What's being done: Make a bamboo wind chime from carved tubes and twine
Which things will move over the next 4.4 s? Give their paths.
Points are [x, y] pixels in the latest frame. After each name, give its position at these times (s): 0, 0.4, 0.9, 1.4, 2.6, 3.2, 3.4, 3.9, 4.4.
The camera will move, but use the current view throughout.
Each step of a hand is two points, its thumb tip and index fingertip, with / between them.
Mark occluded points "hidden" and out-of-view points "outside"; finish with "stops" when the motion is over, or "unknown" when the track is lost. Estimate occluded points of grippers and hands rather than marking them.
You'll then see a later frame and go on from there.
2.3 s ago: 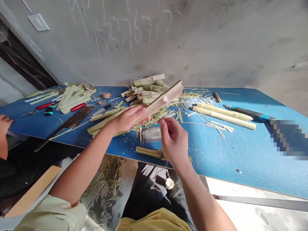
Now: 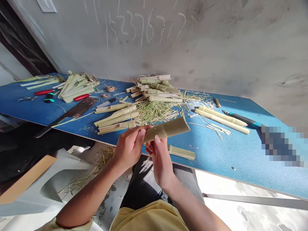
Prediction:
split bamboo wind chime top bar: [165, 130] [157, 152] [155, 153] [142, 151] [144, 152] [139, 151] [139, 151] [142, 150] [139, 135]
bamboo chime tubes on twine: [168, 177] [166, 178] hidden hidden hidden hidden hidden [160, 185] [132, 172]
left hand: [145, 131]/[153, 132] [137, 138]/[143, 144] [136, 134]/[139, 144] [127, 123]/[134, 134] [189, 117]/[188, 112] [170, 105]/[172, 102] [121, 129]/[123, 127] [147, 153]/[144, 144] [129, 134]/[135, 131]

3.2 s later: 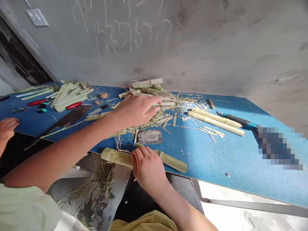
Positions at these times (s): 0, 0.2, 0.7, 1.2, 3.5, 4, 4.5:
split bamboo wind chime top bar: [126, 160] [126, 161] [130, 158] [122, 145] hidden hidden hidden
bamboo chime tubes on twine: hidden hidden [147, 197] [113, 186] outside [7, 207] hidden
left hand: [155, 111]/[158, 107] [98, 141]/[101, 138] [135, 162]/[133, 152] [111, 145]/[116, 141] unknown
right hand: [133, 155]/[133, 159] [133, 152]/[134, 156] [134, 148]/[135, 148] [126, 138]/[131, 138] unknown

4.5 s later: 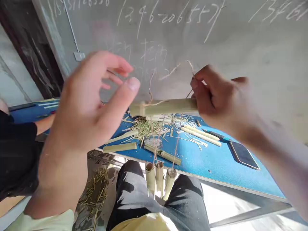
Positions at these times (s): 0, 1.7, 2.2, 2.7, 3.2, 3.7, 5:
split bamboo wind chime top bar: [168, 107] hidden [182, 149] [183, 155] [192, 155] [189, 154] [173, 158]
bamboo chime tubes on twine: [160, 180] hidden [161, 161] [185, 159] hidden hidden [169, 177]
bunch of split bamboo pieces: hidden [107, 125] [112, 123] [157, 124] [198, 125] [190, 123] [184, 125]
left hand: [151, 92]/[147, 79] [140, 130]/[141, 127] [118, 128]/[115, 123] unknown

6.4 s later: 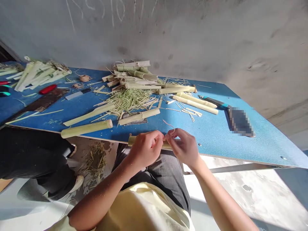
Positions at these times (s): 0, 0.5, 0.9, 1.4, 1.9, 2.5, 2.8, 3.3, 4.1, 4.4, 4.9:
split bamboo wind chime top bar: [164, 144] [163, 144] [161, 144] [160, 142] [158, 142] [158, 143] [158, 143] [157, 141] stops
bamboo chime tubes on twine: hidden hidden [156, 154] [155, 151] hidden hidden hidden [152, 150] stops
left hand: [162, 137]/[163, 144] [162, 137]/[156, 147] [158, 140]/[162, 139] [155, 138]/[161, 134] [154, 136]/[160, 138] [154, 137]/[157, 142] [155, 137]/[156, 142] [151, 131]/[151, 135] [150, 131]/[151, 133] [150, 131]/[151, 132] [149, 127]/[149, 130]
right hand: [168, 136]/[169, 139] [164, 140]/[164, 143] [162, 139]/[161, 139] [161, 138]/[159, 136] [163, 139]/[159, 141] [162, 141]/[159, 137] [161, 141]/[157, 141] [161, 142]/[159, 142] [163, 142]/[162, 143] [162, 142]/[159, 140] [163, 142]/[160, 143]

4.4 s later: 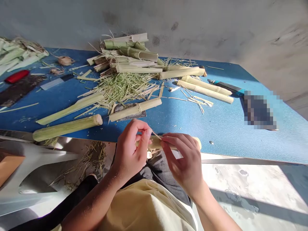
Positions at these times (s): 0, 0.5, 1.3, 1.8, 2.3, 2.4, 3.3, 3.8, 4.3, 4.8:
split bamboo wind chime top bar: [158, 142] [158, 143] [158, 144] [156, 144] [157, 145] [157, 145] [154, 146] [138, 172] [168, 136] [159, 138]
bamboo chime tubes on twine: [150, 154] [150, 156] [149, 157] [147, 158] [147, 158] [148, 158] [143, 164] [125, 197] [139, 160] [133, 161]
green bamboo tube with closed end: [67, 128] [67, 128] [67, 128] [67, 128] [67, 128] [67, 128] [67, 128] [67, 128] [67, 128] [74, 125]
left hand: [149, 131]/[151, 133] [148, 126]/[148, 129] [146, 126]/[146, 130] [143, 123]/[143, 129] [138, 122]/[139, 127] [138, 122]/[139, 127] [117, 141]/[117, 139] [148, 185]/[149, 162] [57, 139]/[66, 136] [84, 127]/[83, 119]
right hand: [165, 143]/[161, 141] [166, 144]/[163, 146] [166, 144]/[162, 143] [166, 144]/[162, 143] [166, 143]/[162, 143] [166, 144]/[163, 143] [164, 151]/[164, 138] [160, 176]/[156, 164] [180, 144]/[178, 133] [168, 143]/[169, 133]

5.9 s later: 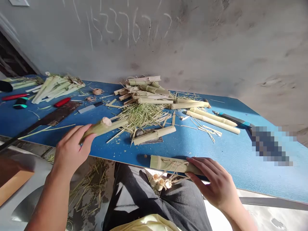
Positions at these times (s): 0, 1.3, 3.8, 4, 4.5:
split bamboo wind chime top bar: [177, 166] [177, 165] [168, 94] [159, 95] [143, 104]
bamboo chime tubes on twine: [161, 183] [161, 179] hidden [78, 102] [87, 105]
green bamboo tube with closed end: [92, 132] [102, 145] stops
left hand: [93, 133]/[95, 126] [112, 155]/[118, 152] unknown
right hand: [189, 171]/[187, 160] [187, 170]/[186, 159] [185, 106]/[186, 99] [172, 107]/[172, 103] [150, 107]/[152, 105]

